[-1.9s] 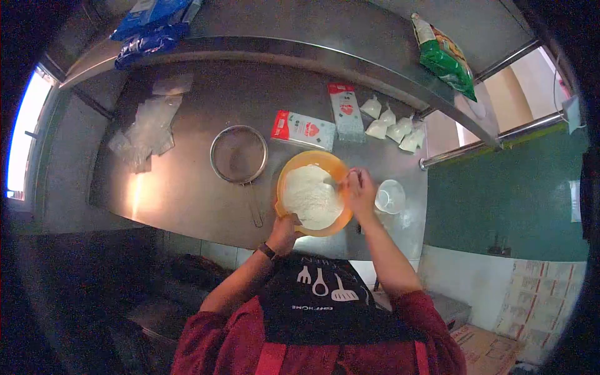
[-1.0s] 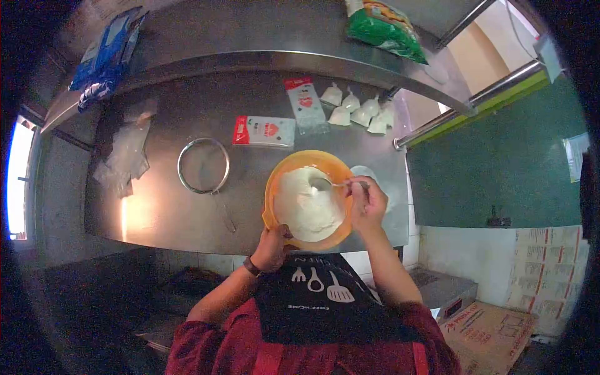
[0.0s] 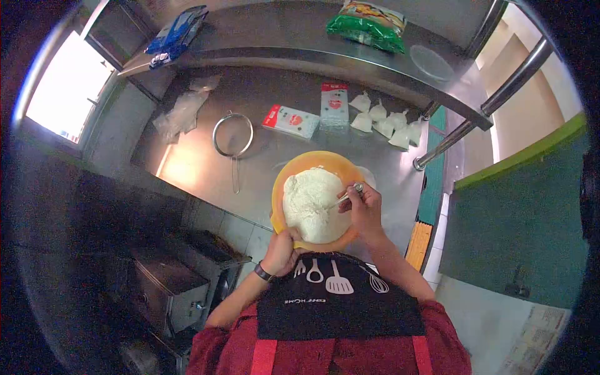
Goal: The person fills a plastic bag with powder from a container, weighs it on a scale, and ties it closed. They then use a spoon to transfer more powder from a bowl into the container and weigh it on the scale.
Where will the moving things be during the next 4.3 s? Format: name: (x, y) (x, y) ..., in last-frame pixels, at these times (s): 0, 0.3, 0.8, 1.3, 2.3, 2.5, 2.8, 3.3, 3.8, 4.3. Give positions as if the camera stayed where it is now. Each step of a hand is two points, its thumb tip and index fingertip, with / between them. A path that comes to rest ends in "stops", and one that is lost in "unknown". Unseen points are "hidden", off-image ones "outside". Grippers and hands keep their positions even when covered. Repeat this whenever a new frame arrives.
orange bowl of flour: (317, 201) (326, 195) (339, 172) (330, 171) (322, 173) (330, 169) (317, 170) (280, 182) (297, 179) (311, 175)
metal spoon: (343, 198) (350, 194) (376, 173) (373, 174) (359, 175) (366, 173) (375, 171) (372, 185) (365, 177) (348, 185)
left hand: (297, 233)/(302, 221) (305, 224)/(314, 213) (312, 194)/(324, 188) (303, 190)/(315, 185) (296, 194)/(308, 190) (303, 188)/(315, 183) (291, 191)/(303, 184) (259, 204)/(270, 195) (271, 203)/(276, 197) (287, 196)/(293, 191)
right hand: (351, 184)/(346, 187) (373, 175)/(367, 176) (402, 165)/(400, 160) (400, 166)/(396, 163) (386, 169)/(382, 166) (395, 167)/(392, 164) (405, 165)/(402, 162) (389, 186)/(386, 184) (397, 180)/(394, 175) (374, 179)/(370, 177)

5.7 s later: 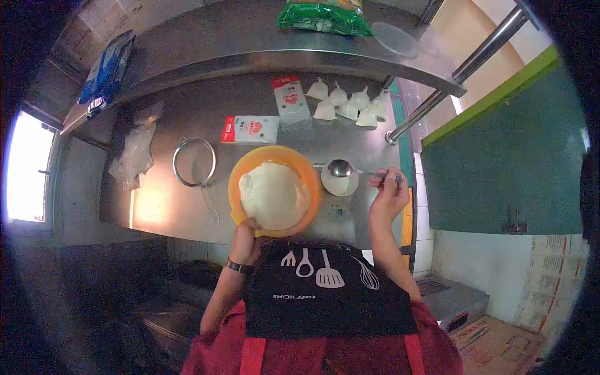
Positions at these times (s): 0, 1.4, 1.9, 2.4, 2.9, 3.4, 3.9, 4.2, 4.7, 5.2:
orange bowl of flour: (275, 190) (281, 185) (258, 202) (299, 185) (304, 184) (275, 190) (254, 202) (280, 190) (310, 187) (291, 188)
metal spoon: (362, 172) (359, 169) (351, 176) (331, 173) (340, 180) (359, 170) (355, 177) (361, 173) (341, 185) (342, 180)
left hand: (257, 222)/(261, 214) (261, 216)/(267, 212) (246, 235)/(250, 226) (274, 219)/(277, 214) (282, 214)/(287, 208) (256, 222)/(263, 213) (239, 234)/(243, 220) (257, 222)/(264, 216) (287, 215)/(293, 210) (268, 219)/(277, 206)
right hand: (392, 171)/(388, 166) (388, 159)/(383, 155) (360, 181)/(358, 178) (353, 166)/(347, 163) (368, 168)/(362, 165) (389, 164)/(384, 159) (370, 184)/(366, 182) (388, 176)/(380, 173) (360, 175)/(355, 173) (371, 169)/(364, 166)

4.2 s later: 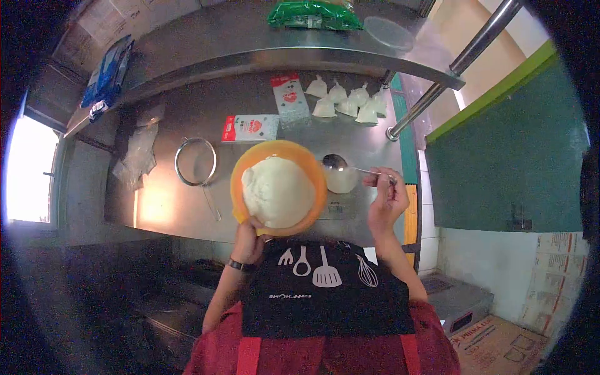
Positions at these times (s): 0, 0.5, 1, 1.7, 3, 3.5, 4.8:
orange bowl of flour: (278, 187) (307, 184) (288, 186) (237, 201) (283, 187) (242, 209) (300, 176)
metal spoon: (356, 169) (337, 182) (339, 177) (357, 177) (330, 184) (357, 174) (338, 179)
left hand: (255, 219)/(262, 214) (284, 212)/(290, 207) (265, 216)/(275, 204) (225, 233)/(228, 217) (264, 220)/(270, 210) (226, 241)/(229, 228) (277, 207)/(281, 206)
right hand: (384, 172)/(376, 168) (357, 171)/(352, 170) (368, 165)/(361, 162) (369, 178)/(366, 176) (360, 167)/(353, 165) (388, 164)/(382, 160) (358, 166)/(350, 165)

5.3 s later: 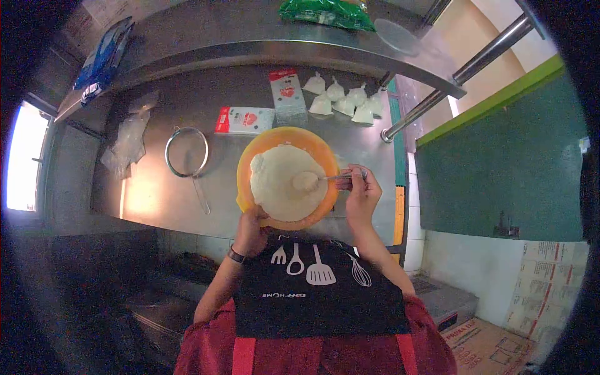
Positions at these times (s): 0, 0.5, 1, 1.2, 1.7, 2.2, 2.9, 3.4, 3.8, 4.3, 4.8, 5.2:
orange bowl of flour: (288, 178) (290, 181) (275, 183) (253, 191) (242, 194) stops
metal spoon: (329, 177) (331, 179) (352, 173) (363, 173) (361, 175) (360, 177) (361, 175) (360, 177) (361, 177) (360, 174) (372, 174) (374, 172)
left hand: (263, 204)/(268, 204) (264, 210)/(265, 210) (249, 216)/(251, 212) (233, 222)/(238, 215) (226, 227)/(230, 217) (227, 227)/(232, 212) stops
right hand: (357, 167)/(349, 164) (361, 169)/(353, 166) (385, 168)/(379, 164) (390, 172)/(385, 166) (387, 174)/(381, 172) (385, 176)/(382, 173) (387, 177)/(382, 173) (386, 177)/(382, 175) (387, 177)/(384, 174) (385, 179)/(381, 175) (399, 182)/(395, 176) (405, 180)/(401, 174)

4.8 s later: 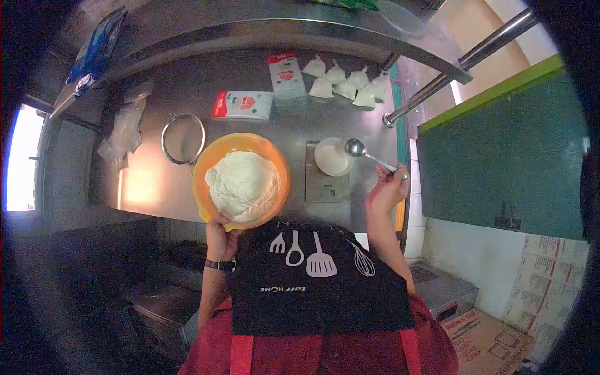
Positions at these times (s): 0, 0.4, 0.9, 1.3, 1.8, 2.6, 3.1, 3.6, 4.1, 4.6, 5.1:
orange bowl of flour: (241, 181) (243, 181) (244, 183) (232, 169) (241, 157) stops
metal spoon: (374, 158) (377, 156) (282, 178) (264, 167) (264, 156) stops
left hand: (226, 214)/(231, 199) (226, 215)/(232, 200) (227, 214)/(234, 202) (219, 197)/(228, 191) (224, 185)/(232, 184) (234, 209)/(223, 172) (181, 201)/(174, 185) (190, 271)/(199, 272) (190, 247)/(198, 247) (175, 236)/(180, 241) (182, 250)/(186, 257)
right hand: (402, 167)/(399, 160) (409, 165)/(404, 159) (298, 166)/(294, 165) (276, 162)/(287, 144) (284, 203)/(289, 192) (211, 173)/(204, 159) (192, 211)/(172, 170) (300, 114)/(292, 99) (291, 103)/(285, 90) (287, 88)/(290, 85) (291, 93)/(289, 86)

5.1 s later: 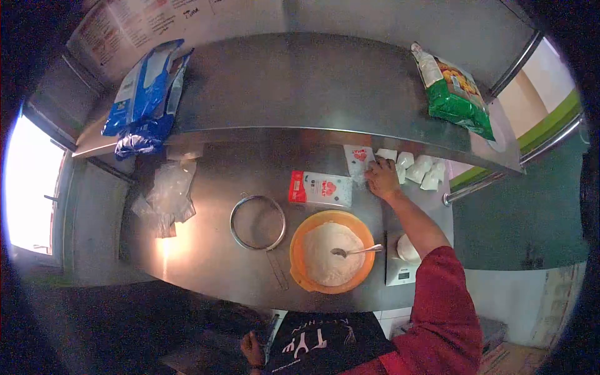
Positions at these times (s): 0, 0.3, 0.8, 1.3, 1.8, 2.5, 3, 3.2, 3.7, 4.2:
clear plastic bag: hidden (367, 177) (435, 215) (454, 291) (419, 334) (385, 356) (386, 334) (406, 347) (424, 320) (450, 301)
left hand: (251, 330)/(255, 337) (253, 333)/(259, 339) (362, 298)/(357, 283) (450, 293)/(451, 284) (415, 355)/(409, 360) (386, 358)/(373, 365) (391, 347)/(391, 346) (403, 347)/(398, 350) (429, 332)/(424, 333) (434, 317)/(438, 316)
right hand: (371, 180)/(369, 172) (376, 179)/(375, 174) (456, 218)/(447, 215) (474, 269)/(463, 269) (432, 298)/(433, 280) (396, 351)/(399, 349) (393, 344)/(396, 343) (407, 346)/(416, 343) (430, 323)/(439, 319) (455, 298)/(464, 299)

